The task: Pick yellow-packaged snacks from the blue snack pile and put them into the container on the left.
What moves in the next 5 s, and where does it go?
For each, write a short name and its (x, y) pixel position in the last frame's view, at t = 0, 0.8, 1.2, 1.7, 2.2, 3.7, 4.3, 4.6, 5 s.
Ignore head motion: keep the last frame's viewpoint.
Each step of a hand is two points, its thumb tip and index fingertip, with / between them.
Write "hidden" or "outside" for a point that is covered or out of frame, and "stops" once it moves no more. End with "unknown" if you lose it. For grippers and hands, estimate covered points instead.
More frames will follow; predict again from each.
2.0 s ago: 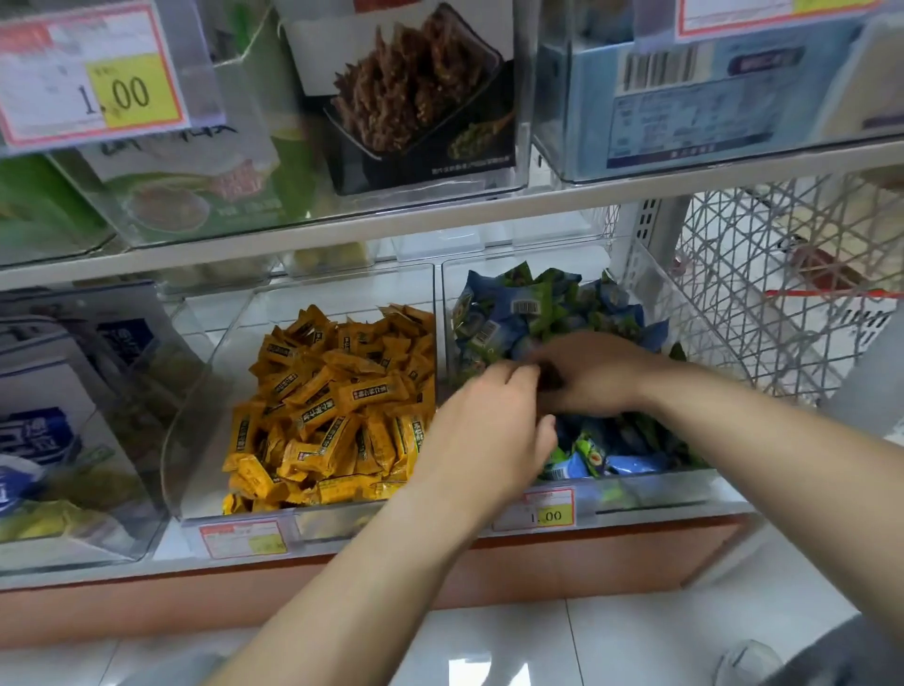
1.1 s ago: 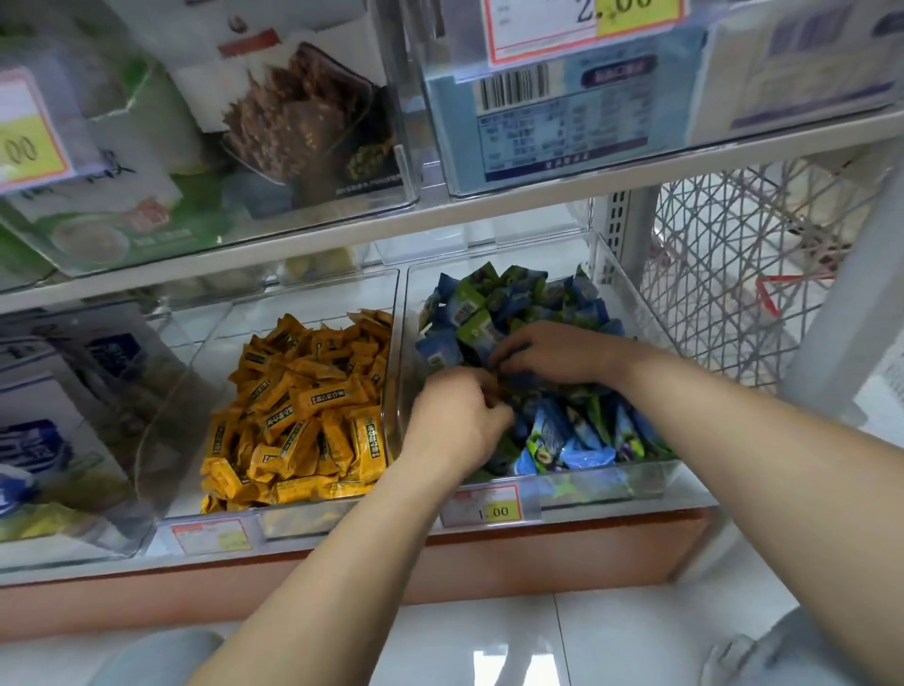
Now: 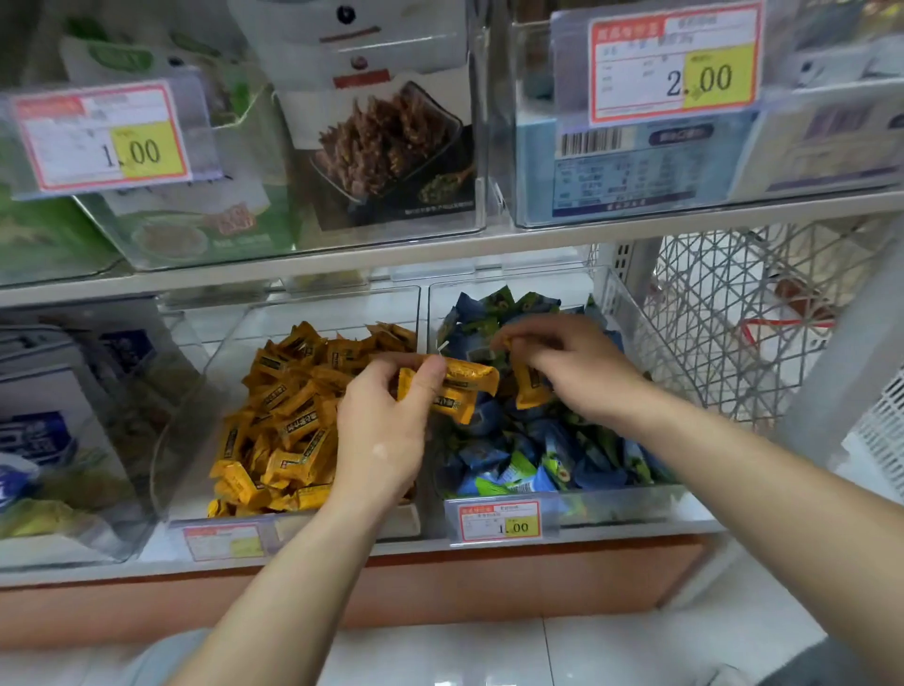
small bunch of yellow snack packets: (452, 386) (425, 381) hidden hidden hidden hidden hidden hidden hidden
small bunch of yellow snack packets: hidden hidden hidden hidden hidden (492, 405) (477, 365) (456, 349) (458, 354)
small bunch of yellow snack packets: hidden hidden hidden hidden hidden hidden (530, 398) (544, 412) (556, 424)
left hand: (434, 354)/(431, 364) (423, 347)/(417, 345) (366, 365)/(345, 336) (448, 413)/(435, 361) (446, 413)/(434, 359) (502, 419)/(473, 341) (493, 375)/(470, 396) (471, 357)/(447, 394) (475, 361)/(450, 399)
right hand: (510, 337)/(488, 345) (456, 333)/(435, 332) (467, 422)/(463, 403) (516, 405)/(543, 414) (490, 436)/(499, 375) (483, 393)/(472, 385) (529, 359)/(509, 379) (554, 436)/(511, 388) (554, 438)/(533, 415)

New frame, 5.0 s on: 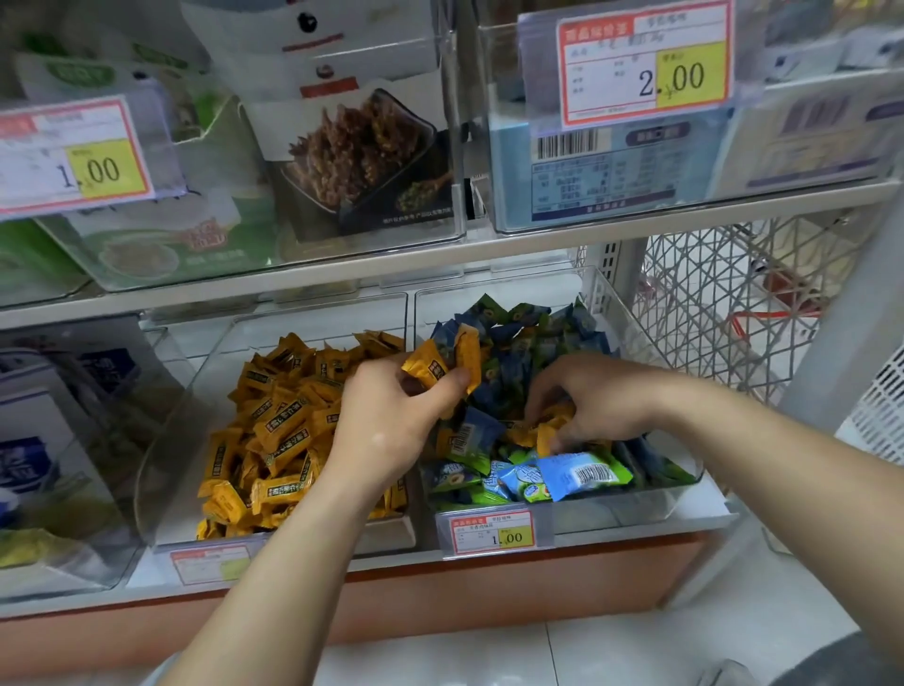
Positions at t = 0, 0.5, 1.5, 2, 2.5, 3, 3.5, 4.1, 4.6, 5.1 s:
small bunch of yellow snack packets: (445, 362) (416, 352) hidden hidden hidden hidden hidden hidden hidden hidden
small bunch of yellow snack packets: (548, 429) (465, 347) hidden hidden hidden hidden hidden hidden hidden hidden
yellow snack packet: hidden hidden (443, 439) (463, 418) (486, 394) (384, 343) hidden hidden hidden hidden
yellow snack packet: hidden hidden hidden (523, 411) (506, 342) (415, 359) hidden hidden hidden hidden
left hand: (462, 369)/(438, 408) (443, 357)/(456, 376) (404, 380)/(389, 338) (480, 448)/(458, 424) (484, 404)/(475, 380) (399, 341)/(403, 338) (391, 379)/(354, 318) (431, 404)/(411, 352) stops
right hand: (546, 443)/(525, 420) (467, 329)/(468, 311) (496, 435)/(501, 424) (521, 415)/(511, 403) (516, 353)/(522, 330) (413, 379)/(428, 358) (442, 399)/(430, 387) (435, 402)/(468, 415) (459, 443)/(446, 414) (483, 386)/(487, 373)

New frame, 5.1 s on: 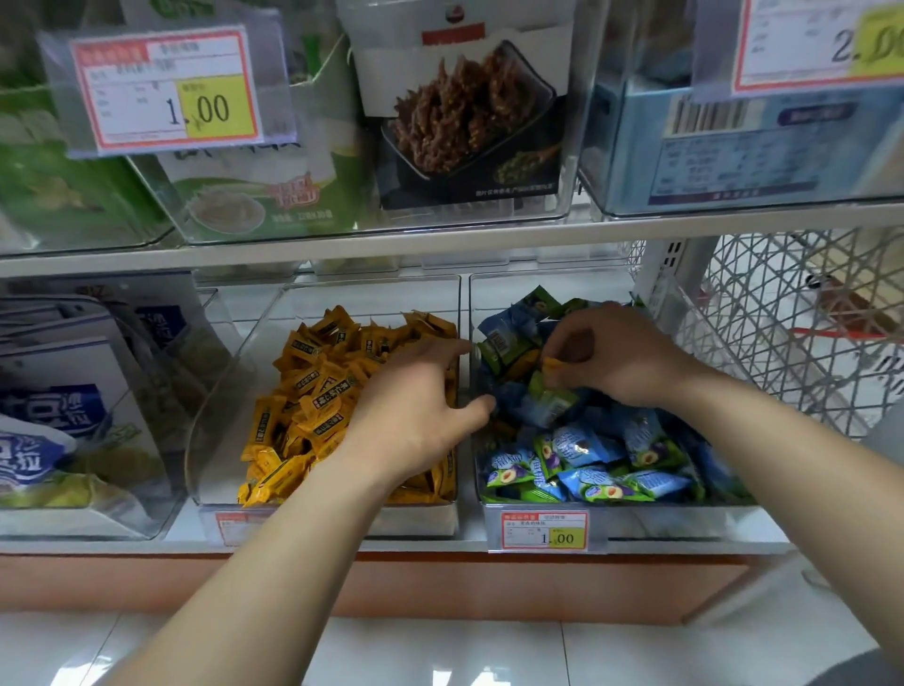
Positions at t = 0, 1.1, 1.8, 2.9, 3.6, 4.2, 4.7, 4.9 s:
small bunch of yellow snack packets: (555, 368) hidden hidden (514, 330) (489, 342) hidden hidden hidden
left hand: (493, 394)/(470, 335) (461, 378)/(457, 364) (457, 381)/(460, 379) (508, 363)/(482, 317) (506, 335)/(497, 319) (489, 385)/(472, 338) (490, 400)/(479, 347) (491, 402)/(478, 351)
right hand: (541, 379)/(546, 366) (528, 365)/(534, 369) (491, 428)/(488, 421) (515, 327)/(513, 346) (498, 368)/(501, 324) (499, 498)/(488, 419) (528, 406)/(509, 365) (565, 407)/(564, 355)

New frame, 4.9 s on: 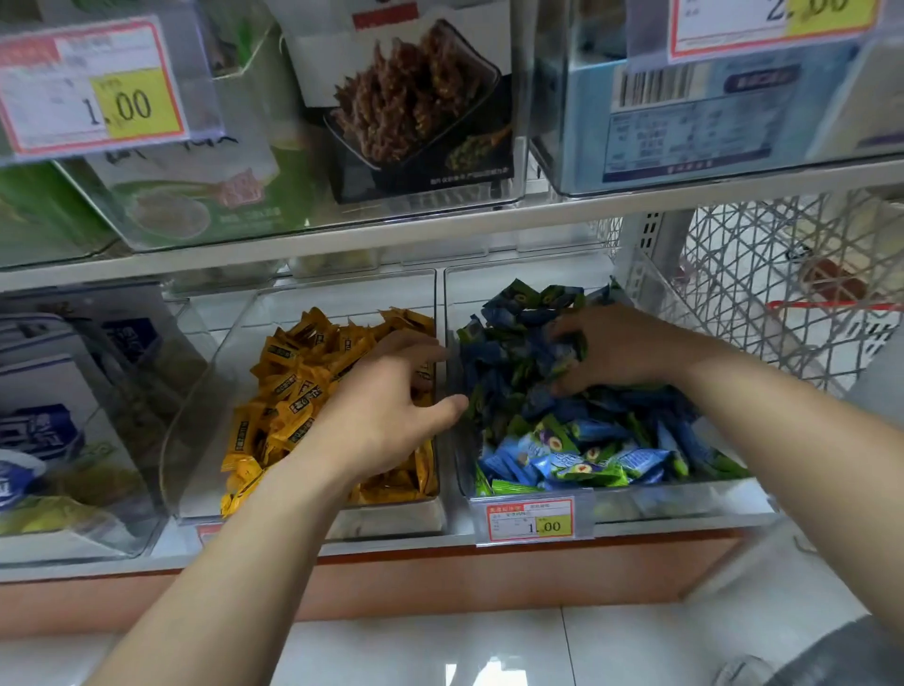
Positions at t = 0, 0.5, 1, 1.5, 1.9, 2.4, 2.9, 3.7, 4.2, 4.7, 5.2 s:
yellow snack packet: hidden hidden hidden hidden hidden hidden hidden (563, 329) (523, 317) (496, 297) (482, 297)
yellow snack packet: hidden hidden hidden hidden hidden hidden hidden hidden (585, 307) (582, 302) (508, 312)
pile of blue and green snack packets: (582, 393) (593, 389) (591, 390) (594, 392) (602, 396) (578, 405) (580, 425) (596, 420) stops
left hand: (468, 394)/(453, 344) (564, 357)/(531, 344) (560, 322)/(571, 344) (544, 326)/(524, 330) (603, 389)/(556, 400) (544, 293)/(513, 314) (555, 329)/(554, 343) (574, 353)/(569, 308) (548, 325)/(560, 327) (533, 295)/(515, 296) (524, 290)/(498, 272)
right hand: (545, 394)/(543, 343) (554, 353)/(570, 352) (582, 329)/(570, 343) (586, 291)/(573, 314) (578, 327)/(591, 339) (572, 309)/(580, 297) (581, 320)/(567, 323) (598, 327)/(577, 314) (596, 296)/(584, 295) (578, 289)/(583, 280) (563, 315)/(551, 308)

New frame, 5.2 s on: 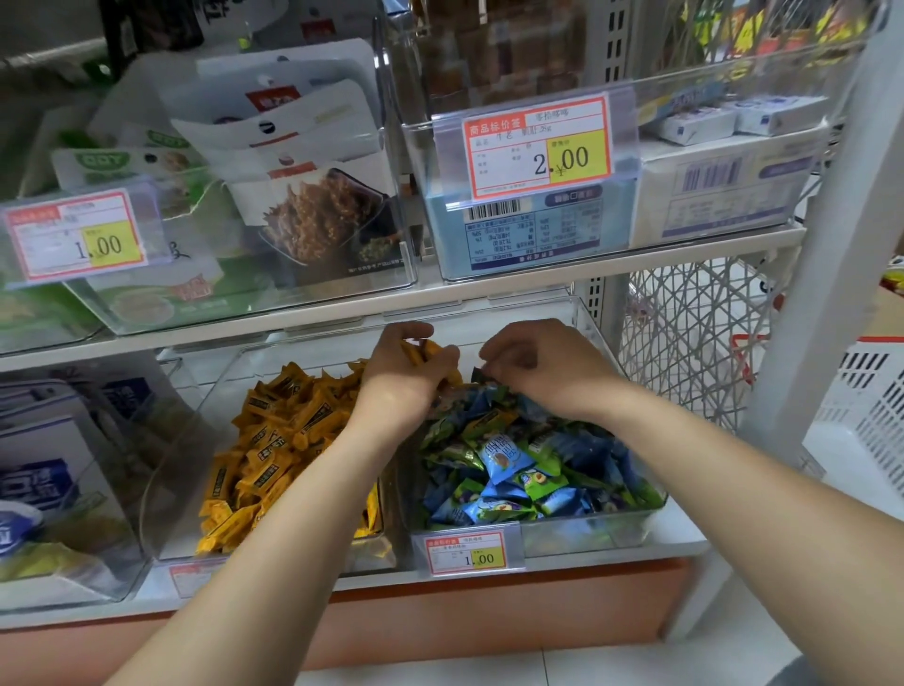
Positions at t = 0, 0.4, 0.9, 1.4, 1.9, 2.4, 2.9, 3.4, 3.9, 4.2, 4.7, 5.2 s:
yellow snack packet: (420, 352) (413, 387) (407, 382) (335, 365) hidden hidden hidden hidden hidden hidden hidden hidden
yellow snack packet: (444, 364) (433, 403) (430, 395) (349, 362) hidden hidden hidden hidden hidden hidden hidden hidden
yellow snack packet: (490, 421) (484, 421) (477, 374) hidden hidden hidden hidden hidden hidden hidden hidden hidden
yellow snack packet: hidden hidden hidden hidden hidden hidden (441, 393) (436, 383) (430, 373) (427, 367) (427, 390) (384, 370)
blue snack packet: hidden hidden hidden hidden hidden hidden hidden hidden hidden (456, 353) (485, 374) (469, 375)
pile of blue and green snack packets: (528, 458) (528, 458) (528, 458) (528, 458) (520, 444) (519, 451) (532, 444) (509, 450) stops
left hand: (455, 345)/(434, 330) (451, 387)/(441, 376) (449, 378)/(424, 358) (363, 360)/(340, 341) (407, 417)/(397, 378) (420, 422)/(402, 375) (406, 426)/(394, 373) (404, 427)/(399, 383) (401, 426)/(400, 385) (409, 422)/(395, 374) (463, 404)/(455, 373) (426, 380)/(405, 360)
right hand: (488, 366)/(476, 360) (512, 420)/(471, 404) (475, 372)/(480, 364) (473, 376)/(466, 369) (450, 456)/(443, 418) (462, 398)/(465, 355) (475, 451)/(492, 441) (453, 400)/(449, 374) (462, 409)/(462, 402) (442, 378)/(443, 364) (462, 398)/(460, 386) (464, 377)/(451, 387)

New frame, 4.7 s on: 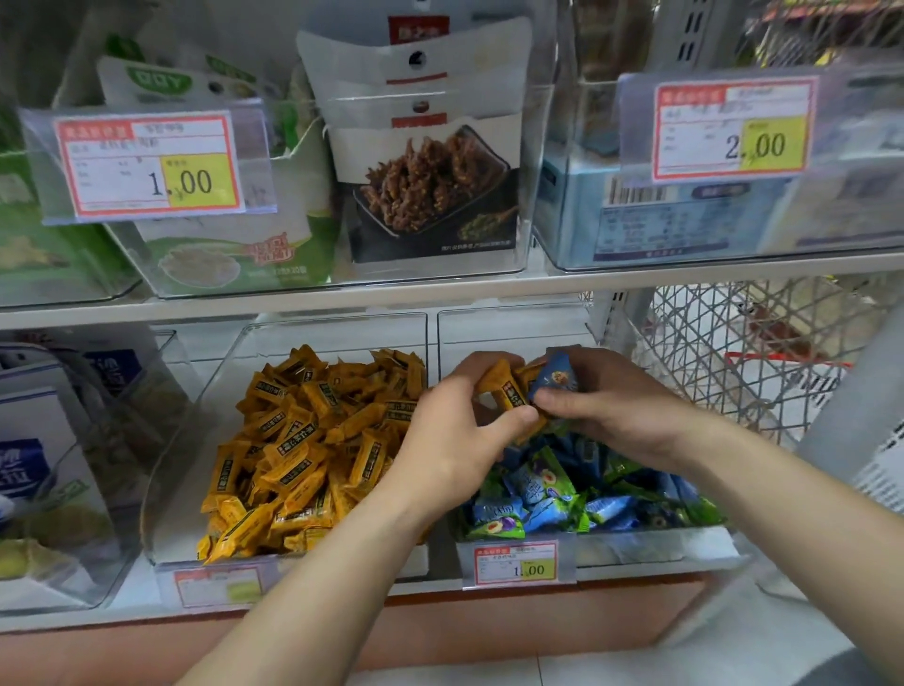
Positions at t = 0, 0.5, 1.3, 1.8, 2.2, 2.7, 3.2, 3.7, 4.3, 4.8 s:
yellow snack packet: (506, 389) (466, 364) hidden hidden hidden hidden hidden hidden hidden hidden
blue snack packet: (555, 375) (535, 375) hidden hidden hidden hidden hidden hidden hidden hidden
small bunch of yellow snack packets: hidden hidden hidden hidden hidden (491, 491) (499, 492) (506, 493) (507, 495) (516, 465)
yellow snack packet: hidden hidden hidden hidden hidden hidden (588, 425) (597, 425) (581, 379) (576, 370)
pile of blue and green snack packets: (572, 464) (572, 464) (577, 454) (572, 458) (566, 442) (572, 460) stops
left hand: (531, 405)/(519, 371) (494, 377)/(470, 353) (523, 375)/(508, 385) (547, 375)/(529, 389) (568, 356)/(546, 348) (566, 440)/(545, 382) (537, 468)/(514, 417) (523, 455)/(532, 402) (535, 455)/(539, 426) (534, 480)/(537, 425)
right hand: (534, 399)/(520, 385) (528, 377)/(516, 386) (532, 358)/(561, 348) (542, 360)/(546, 372) (567, 330)/(565, 346) (590, 388)/(552, 380) (607, 426)/(569, 417) (588, 444)/(565, 414) (583, 356)/(566, 367) (585, 366)/(560, 348)

